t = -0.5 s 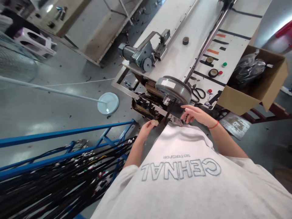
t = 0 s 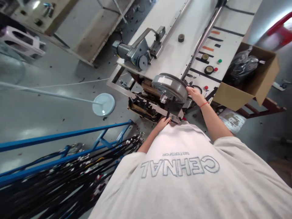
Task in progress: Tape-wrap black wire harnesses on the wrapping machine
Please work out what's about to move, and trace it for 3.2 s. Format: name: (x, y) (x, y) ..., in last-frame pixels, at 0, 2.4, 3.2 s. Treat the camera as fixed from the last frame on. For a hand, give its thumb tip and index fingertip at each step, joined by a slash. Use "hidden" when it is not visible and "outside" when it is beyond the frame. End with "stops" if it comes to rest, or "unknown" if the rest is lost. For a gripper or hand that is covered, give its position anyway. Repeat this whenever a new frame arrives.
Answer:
black wire harness: (188, 66) (180, 67) (183, 66)
black tape roll: hidden (228, 87) (174, 108)
left hand: (172, 119)/(171, 123) (157, 111)/(149, 107) (172, 105)/(174, 107)
right hand: (187, 87)/(185, 93) (226, 90)/(224, 87) (179, 116)/(175, 103)

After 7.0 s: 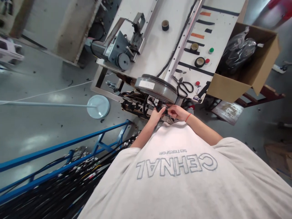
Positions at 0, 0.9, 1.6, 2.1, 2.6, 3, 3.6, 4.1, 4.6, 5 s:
left hand: (166, 107)/(163, 106) (151, 98)/(151, 99) (158, 100)/(162, 107) (159, 101)/(159, 106) (160, 105)/(161, 112) (163, 111)/(162, 115) (162, 111)/(161, 108) unknown
right hand: (169, 110)/(169, 110) (166, 113)/(162, 113) (166, 110)/(161, 108) (168, 112)/(165, 111) (165, 111)/(166, 107) (165, 110)/(167, 105) (168, 109)/(168, 106) (149, 107)/(146, 95) (155, 121)/(148, 115) (162, 115)/(156, 112)

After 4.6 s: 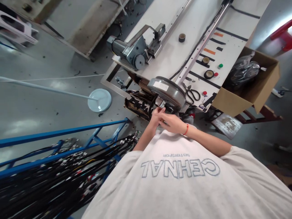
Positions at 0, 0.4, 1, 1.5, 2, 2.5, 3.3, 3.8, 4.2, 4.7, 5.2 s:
black tape roll: (169, 110) (169, 109) (169, 109) (168, 109) (163, 107) (161, 109) (166, 109) (169, 110) (169, 110) (169, 110) hidden
left hand: (165, 107)/(165, 112) (165, 107)/(164, 110) (160, 109)/(161, 109) (161, 104)/(156, 108) (150, 102)/(150, 103) (157, 100)/(157, 103) (159, 110)/(160, 112) (159, 121)/(158, 118) (160, 112)/(161, 109) (159, 109)/(161, 109) (159, 113)/(162, 118)
right hand: (160, 123)/(153, 116) (167, 118)/(161, 114) (167, 114)/(161, 106) (169, 121)/(164, 116) (161, 106)/(164, 109) (159, 114)/(157, 107) (153, 105)/(155, 107) (187, 106)/(183, 104) (203, 92)/(218, 93) (203, 92)/(218, 93) (205, 90)/(218, 92)

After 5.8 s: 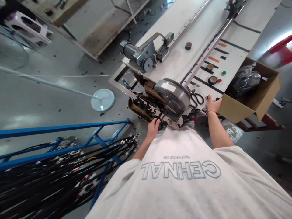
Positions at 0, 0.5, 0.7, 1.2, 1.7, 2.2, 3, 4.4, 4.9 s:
left hand: (159, 120)/(159, 124) (163, 114)/(163, 119) (162, 114)/(164, 120) (164, 115)/(164, 120) (163, 114)/(163, 119) (164, 114)/(163, 119) (163, 114)/(163, 119) (163, 115)/(162, 120) (162, 114)/(162, 117)

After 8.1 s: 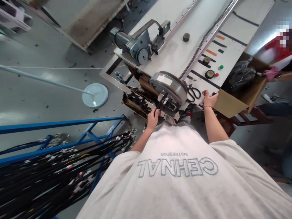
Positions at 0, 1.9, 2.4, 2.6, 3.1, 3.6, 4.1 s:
black scissors: (193, 92) (193, 92) (193, 92) (192, 92) (190, 93) (176, 119) (192, 110)
left hand: (158, 110)/(159, 114) (160, 102)/(162, 111) (157, 100)/(160, 102) (157, 98)/(160, 100) (165, 101)/(160, 101) (152, 92)/(151, 94) (150, 89)/(148, 98)
right hand: (207, 90)/(217, 92) (206, 89)/(212, 89) (174, 64)/(173, 71) (152, 60)/(159, 75) (189, 99)/(190, 94) (172, 113)/(166, 122) (186, 103)/(185, 114)

